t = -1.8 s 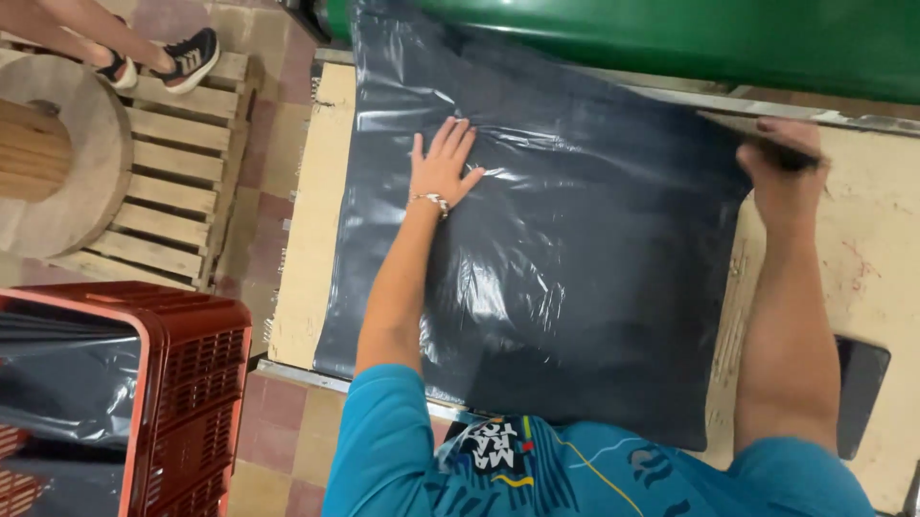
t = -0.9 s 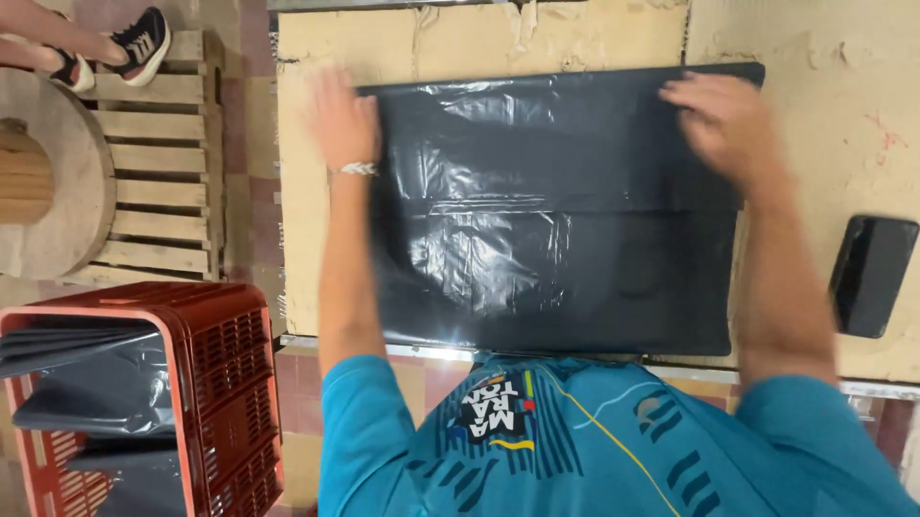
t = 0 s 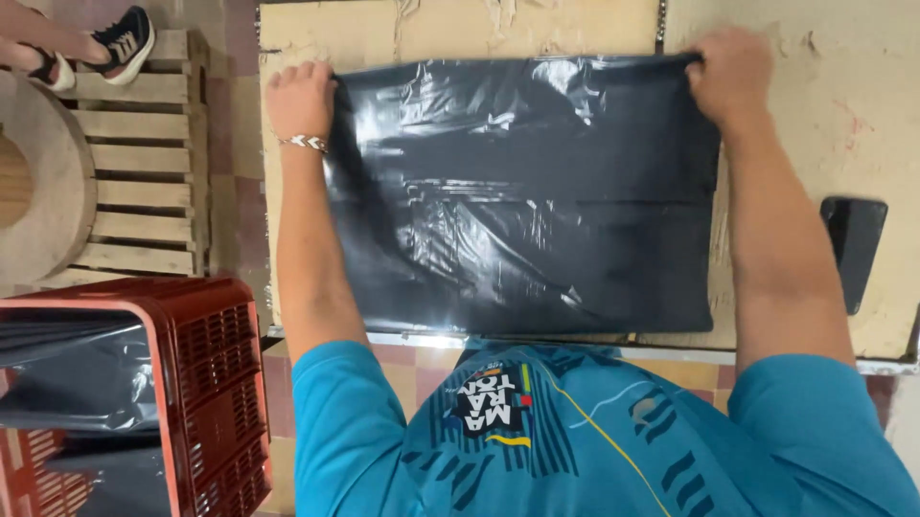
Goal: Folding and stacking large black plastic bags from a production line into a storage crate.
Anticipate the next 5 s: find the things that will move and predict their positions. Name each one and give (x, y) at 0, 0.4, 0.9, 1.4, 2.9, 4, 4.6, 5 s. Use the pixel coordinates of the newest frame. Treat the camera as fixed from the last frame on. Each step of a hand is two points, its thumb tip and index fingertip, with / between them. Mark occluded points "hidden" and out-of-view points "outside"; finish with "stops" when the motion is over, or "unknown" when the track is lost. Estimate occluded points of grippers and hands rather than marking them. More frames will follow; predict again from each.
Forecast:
large black plastic bag: (525, 198) (518, 259) (506, 256) (506, 269) (513, 246) (598, 267) (607, 277) (565, 353)
left hand: (334, 86)/(324, 79) (270, 252)/(288, 243) (357, 323)/(343, 304) (431, 283)/(401, 245) (393, 296)/(392, 286) (492, 233)/(486, 236) (600, 205)/(585, 178) (506, 375)/(492, 357)
right hand: (693, 66)/(689, 51) (738, 235)/(739, 241) (649, 319)/(655, 299) (532, 289)/(552, 243) (486, 318)/(498, 272) (574, 326)/(565, 334) (652, 322)/(656, 310) (630, 296)/(630, 266)

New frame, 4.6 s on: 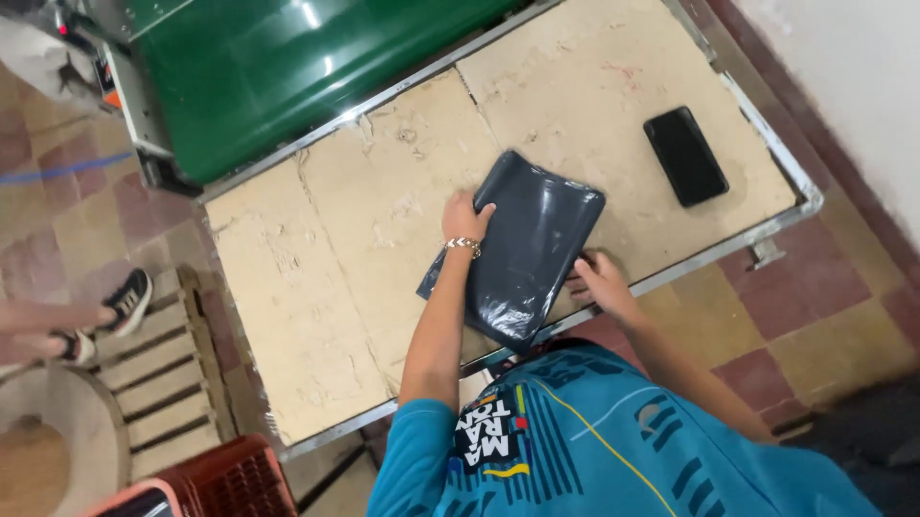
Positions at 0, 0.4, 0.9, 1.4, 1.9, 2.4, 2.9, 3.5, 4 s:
large black plastic bag: (526, 247) (501, 299) outside outside outside outside outside outside outside
left hand: (497, 203)/(477, 191) (452, 336)/(438, 331) outside outside outside outside outside outside outside
right hand: (575, 259)/(583, 254) (538, 245)/(532, 228) (336, 423)/(310, 399) outside outside outside outside outside outside

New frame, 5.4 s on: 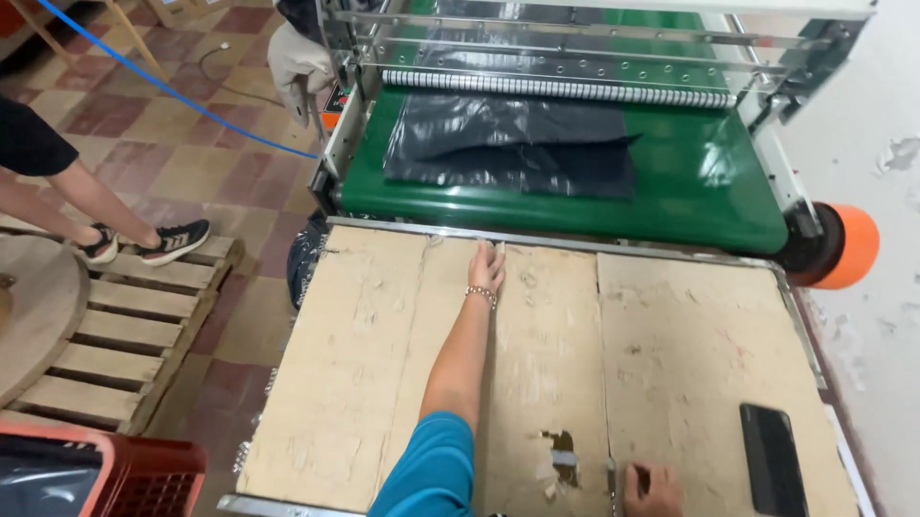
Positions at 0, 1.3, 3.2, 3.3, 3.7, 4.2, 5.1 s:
large black plastic bag: (510, 129) (494, 376) (469, 511) (474, 512) (499, 308) (483, 322) (484, 343)
left hand: (481, 242)/(489, 246) outside outside/(192, 513) (197, 463)/(217, 463) (310, 332)/(317, 318) (291, 439)/(290, 450) (282, 459)/(280, 467)
right hand: (631, 467)/(638, 469) (630, 463)/(633, 449) unknown

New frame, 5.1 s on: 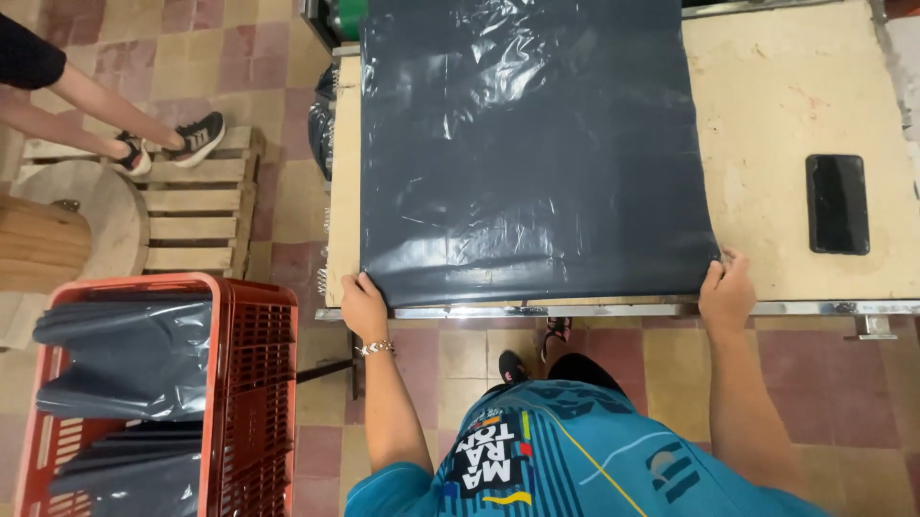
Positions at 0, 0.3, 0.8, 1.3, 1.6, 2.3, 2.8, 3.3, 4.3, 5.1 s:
large black plastic bag: (529, 136) (533, 144) (537, 143) (532, 134) (535, 129) (540, 125) (541, 171) (544, 186) (539, 185) (545, 195)
left hand: (360, 275)/(361, 283) (397, 273)/(379, 263) (451, 228)/(424, 204) (509, 140)/(504, 110) (480, 91)/(466, 76) (450, 56)/(479, 70) (355, 91)/(374, 103) (455, 112)/(453, 88) (395, 226)/(404, 215) (516, 239)/(507, 197)
right hand: (720, 262)/(725, 251) (681, 262)/(690, 243) (592, 213)/(612, 184) (520, 145)/(519, 121) (638, 35)/(680, 13) (652, 20)/(683, 23) (684, 105)/(673, 106) (583, 106)/(586, 72) (686, 208)/(677, 207) (520, 229)/(526, 185)

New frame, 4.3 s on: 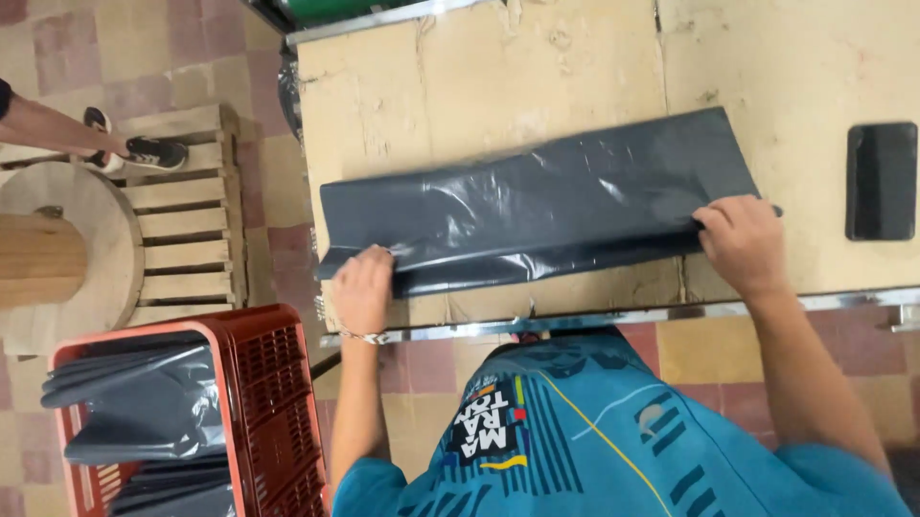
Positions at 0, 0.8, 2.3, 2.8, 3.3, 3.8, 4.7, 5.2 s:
large black plastic bag: (539, 205) (546, 203) (541, 204) (565, 245) (635, 209) (641, 207) (437, 319) outside
left hand: (381, 265)/(389, 252) (517, 253)/(503, 209) (435, 300)/(413, 242) (500, 345)/(480, 329) (529, 217)/(520, 223) (572, 182)/(548, 175) (404, 420)/(367, 383) outside
right hand: (712, 218)/(701, 219) (521, 243)/(524, 197) (622, 235)/(649, 196) (500, 323)/(498, 299) (633, 276)/(613, 276) (669, 289)/(665, 279) (456, 257)/(443, 233) outside

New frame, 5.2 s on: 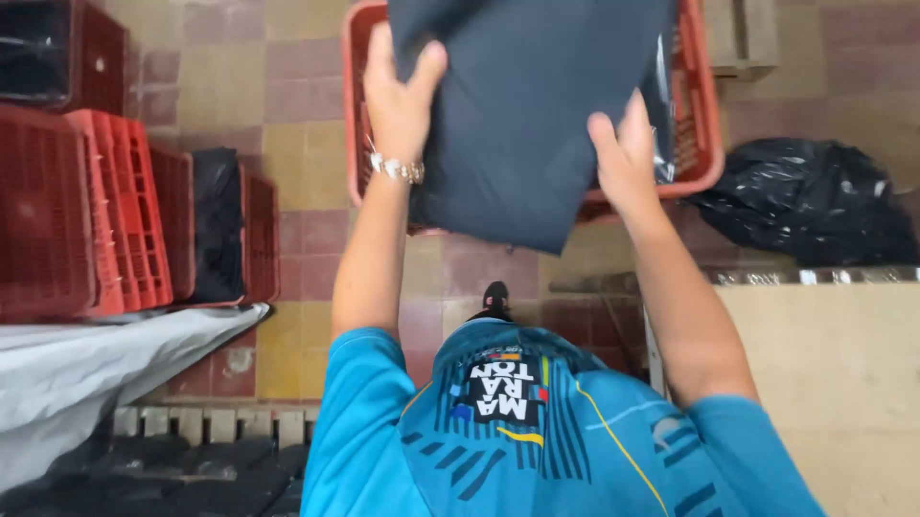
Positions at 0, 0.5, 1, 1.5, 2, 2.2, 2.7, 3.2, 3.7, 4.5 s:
large black plastic bag: (520, 101) (449, 100) (447, 103) (449, 113) (453, 128) (536, 128) (536, 128) (536, 128) hidden hidden
left hand: (438, 48)/(421, 33) (405, 69)/(380, 63) (463, 62)/(429, 35) (463, 64)/(431, 37) (476, 56)/(445, 36) (546, 66)/(528, 24) (776, 479)/(789, 463) outside/(793, 507) (810, 467)/(805, 462) outside
right hand: (596, 110)/(608, 70) (487, 77)/(508, 69) (445, 152)/(443, 75) (456, 173)/(451, 128) (620, 221)/(620, 208) (696, 347)/(703, 328) outside outside outside outside

